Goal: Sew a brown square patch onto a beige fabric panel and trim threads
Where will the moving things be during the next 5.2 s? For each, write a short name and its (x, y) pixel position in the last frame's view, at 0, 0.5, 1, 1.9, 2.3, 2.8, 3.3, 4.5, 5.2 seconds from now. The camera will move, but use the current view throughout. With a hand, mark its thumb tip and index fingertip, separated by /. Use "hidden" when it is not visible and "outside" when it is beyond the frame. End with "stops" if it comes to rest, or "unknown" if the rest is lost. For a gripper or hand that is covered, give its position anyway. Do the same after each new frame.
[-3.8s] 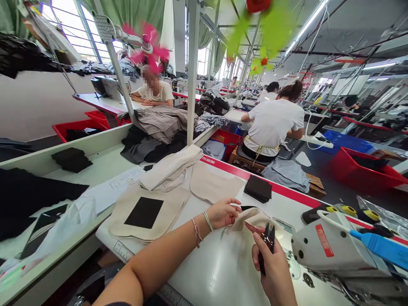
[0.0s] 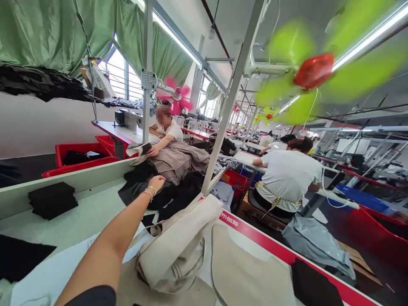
left hand: (172, 175)/(169, 173) (227, 261)/(227, 252) outside outside outside outside outside outside outside

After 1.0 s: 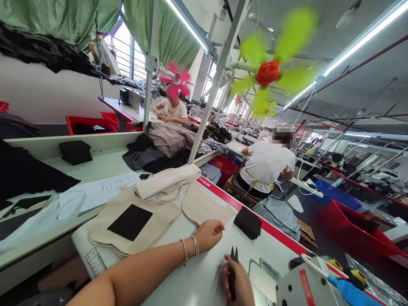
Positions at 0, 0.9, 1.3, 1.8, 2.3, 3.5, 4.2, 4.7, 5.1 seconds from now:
left hand: (228, 234)/(226, 228) (225, 254)/(231, 255) (225, 255)/(231, 257) (226, 255)/(231, 258) (225, 256)/(231, 258) (225, 256)/(229, 258) (228, 257)/(229, 257) (232, 259)/(229, 257) (233, 259)/(229, 257)

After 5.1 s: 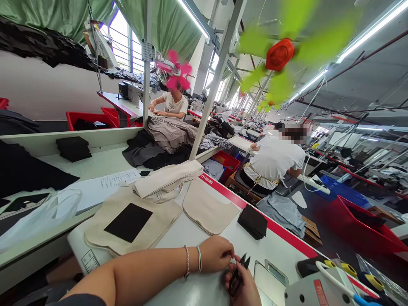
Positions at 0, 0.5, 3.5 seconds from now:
left hand: (236, 262)/(232, 259) (236, 262)/(231, 259) (235, 300)/(246, 268)

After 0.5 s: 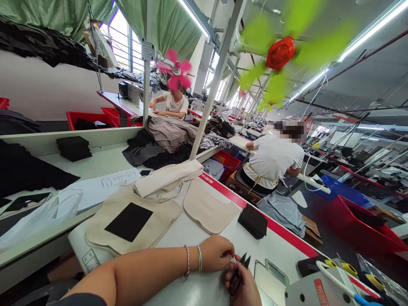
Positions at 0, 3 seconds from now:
left hand: (236, 261)/(232, 258) (235, 299)/(246, 268)

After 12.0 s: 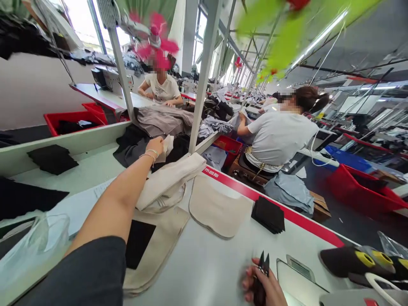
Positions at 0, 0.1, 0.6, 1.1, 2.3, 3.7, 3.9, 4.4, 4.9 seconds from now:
beige fabric panel with brown square patch: (167, 147) (176, 150) (260, 285) outside (253, 265) (250, 271) (249, 271) (251, 272) (254, 277)
black thread snips: hidden (264, 287) outside (284, 288) outside (257, 295) (256, 296) (254, 291) (259, 294)
left hand: (171, 146)/(168, 143) (178, 144)/(175, 139) (248, 302)/(248, 294) (260, 281)/(253, 274) (252, 270)/(251, 250) (247, 278)/(260, 256) (247, 279)/(259, 254) (249, 283)/(261, 254) (254, 290)/(267, 262)

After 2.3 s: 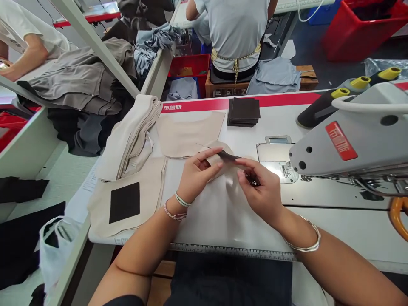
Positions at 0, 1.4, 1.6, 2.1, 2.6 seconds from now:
black thread snips: (251, 177) (236, 176) (236, 177) (234, 175) (237, 174)
left hand: (224, 163)/(222, 149) (223, 171)/(227, 149) (222, 171)/(225, 147) (225, 173)/(225, 146) (229, 175)/(231, 149)
right hand: (239, 175)/(236, 163) (233, 177)/(236, 186) (232, 178)/(235, 186) (232, 179)/(236, 187) (237, 177)/(239, 185)

